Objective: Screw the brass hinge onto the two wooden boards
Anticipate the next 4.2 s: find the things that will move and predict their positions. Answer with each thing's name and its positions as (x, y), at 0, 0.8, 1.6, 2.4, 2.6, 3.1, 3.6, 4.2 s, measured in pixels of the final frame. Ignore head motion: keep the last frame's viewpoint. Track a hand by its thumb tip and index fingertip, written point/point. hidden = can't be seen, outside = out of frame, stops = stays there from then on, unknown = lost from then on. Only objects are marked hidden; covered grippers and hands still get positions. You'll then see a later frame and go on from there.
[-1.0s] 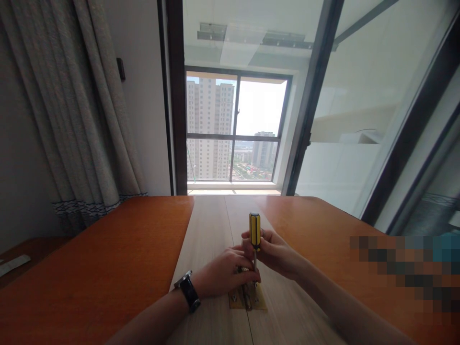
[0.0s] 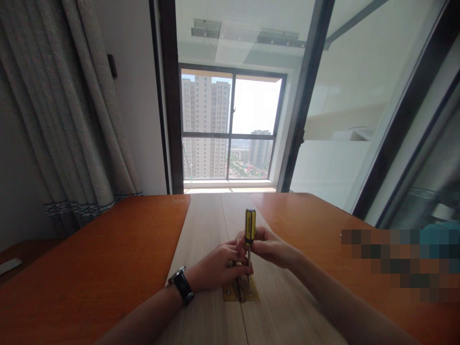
left hand: (255, 273)/(253, 277) (254, 275)/(255, 276) (255, 273)/(250, 280) (256, 274)/(252, 281) (255, 275)/(254, 278) (256, 274)/(247, 281) (256, 275)/(250, 279) (255, 276)/(243, 280)
right hand: (254, 246)/(241, 246) (256, 248)/(242, 247) (253, 244)/(241, 246) (254, 237)/(241, 244) (253, 244)/(241, 249) (254, 241)/(241, 245) (255, 251)/(243, 247) (254, 250)/(241, 249)

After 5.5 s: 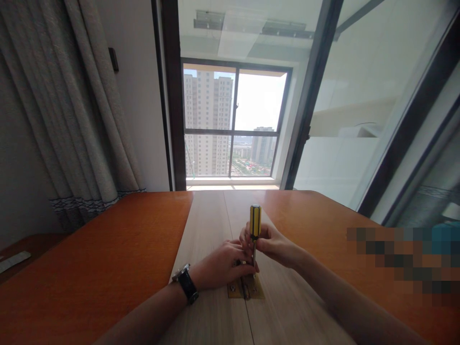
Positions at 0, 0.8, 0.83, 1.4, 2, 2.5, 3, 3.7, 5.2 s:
right hand: (257, 246)/(247, 246) (260, 248)/(245, 243) (260, 250)/(246, 243) (259, 243)/(242, 238) (258, 249)/(247, 241) (255, 232)/(243, 241) (257, 237)/(246, 247) (251, 236)/(237, 237) (261, 254)/(248, 250)

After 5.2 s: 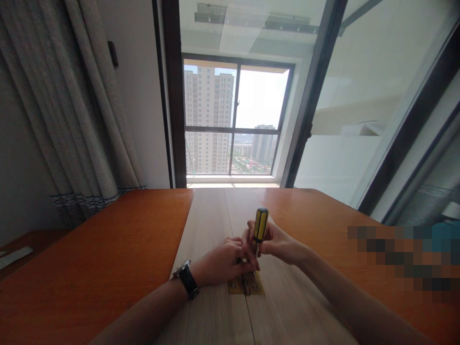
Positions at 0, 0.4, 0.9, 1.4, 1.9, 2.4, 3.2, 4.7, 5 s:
left hand: (256, 269)/(258, 274) (258, 269)/(258, 274) (254, 268)/(262, 276) (254, 265)/(261, 273) (255, 261)/(257, 271) (250, 259)/(251, 269) (256, 266)/(252, 271) (259, 269)/(256, 271) (260, 267)/(255, 274)
right hand: (262, 251)/(249, 247) (260, 239)/(247, 242) (266, 251)/(251, 248) (260, 244)/(247, 240) (261, 241)/(248, 244) (261, 252)/(256, 245) (263, 248)/(250, 249) (255, 255)/(249, 242) (260, 240)/(242, 239)

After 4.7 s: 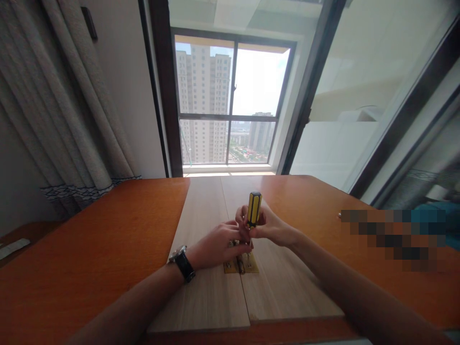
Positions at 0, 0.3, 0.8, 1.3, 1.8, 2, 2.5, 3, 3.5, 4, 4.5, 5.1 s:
left hand: (253, 250)/(251, 252) (254, 248)/(249, 255) (253, 246)/(248, 253) (255, 251)/(251, 251) (258, 247)/(251, 255) (247, 226)/(250, 235) (230, 209)/(237, 221) (232, 217)/(235, 224) (229, 217)/(235, 222) (230, 224)/(240, 227) (229, 230)/(240, 233) (228, 228)/(237, 231)
right hand: (249, 238)/(243, 226) (254, 223)/(236, 223) (255, 228)/(243, 234) (248, 241)/(242, 228) (265, 196)/(244, 183) (261, 205)/(247, 204) (253, 219)/(258, 213) (250, 199)/(261, 205) (259, 222)/(256, 222) (257, 223)/(262, 217) (247, 204)/(266, 209) (254, 222)/(252, 224)

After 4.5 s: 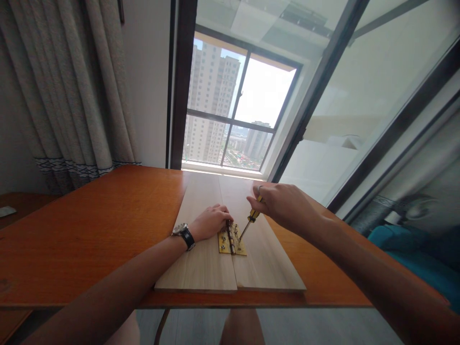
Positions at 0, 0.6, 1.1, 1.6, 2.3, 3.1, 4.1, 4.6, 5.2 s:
yellow and black screwdriver: (252, 216) (254, 216) (250, 216) (252, 215) (261, 205) (277, 223) (282, 233) (281, 235) (288, 225)
left hand: (225, 221)/(234, 225) (224, 219)/(231, 223) (224, 216)/(226, 220) (220, 216)/(226, 217) (236, 229)/(238, 229) (239, 245)/(244, 250) (239, 245)/(248, 246) (239, 247)/(243, 249) (241, 247)/(244, 250)
right hand: (248, 198)/(261, 205) (254, 211)/(252, 213) (243, 209)/(244, 200) (253, 210)/(244, 205) (261, 200)/(261, 193) (280, 212)/(280, 204) (286, 221)/(287, 222) (289, 222)/(289, 224) (297, 214)/(296, 209)

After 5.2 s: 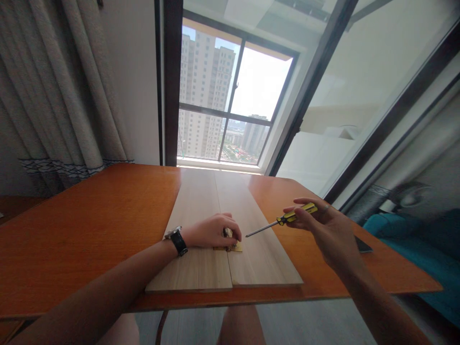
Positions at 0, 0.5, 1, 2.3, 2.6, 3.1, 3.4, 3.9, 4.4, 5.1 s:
yellow and black screwdriver: (285, 219) (271, 216) (263, 216) (255, 212) (254, 211) (252, 212) stops
right hand: (294, 208)/(293, 203) (273, 209)/(271, 195) (265, 211)/(262, 196) (247, 211)/(245, 196) (254, 205)/(243, 183) (259, 199)/(252, 193) (249, 197)/(251, 194) (257, 195)/(244, 188) (251, 197)/(245, 183) (250, 205)/(245, 185)

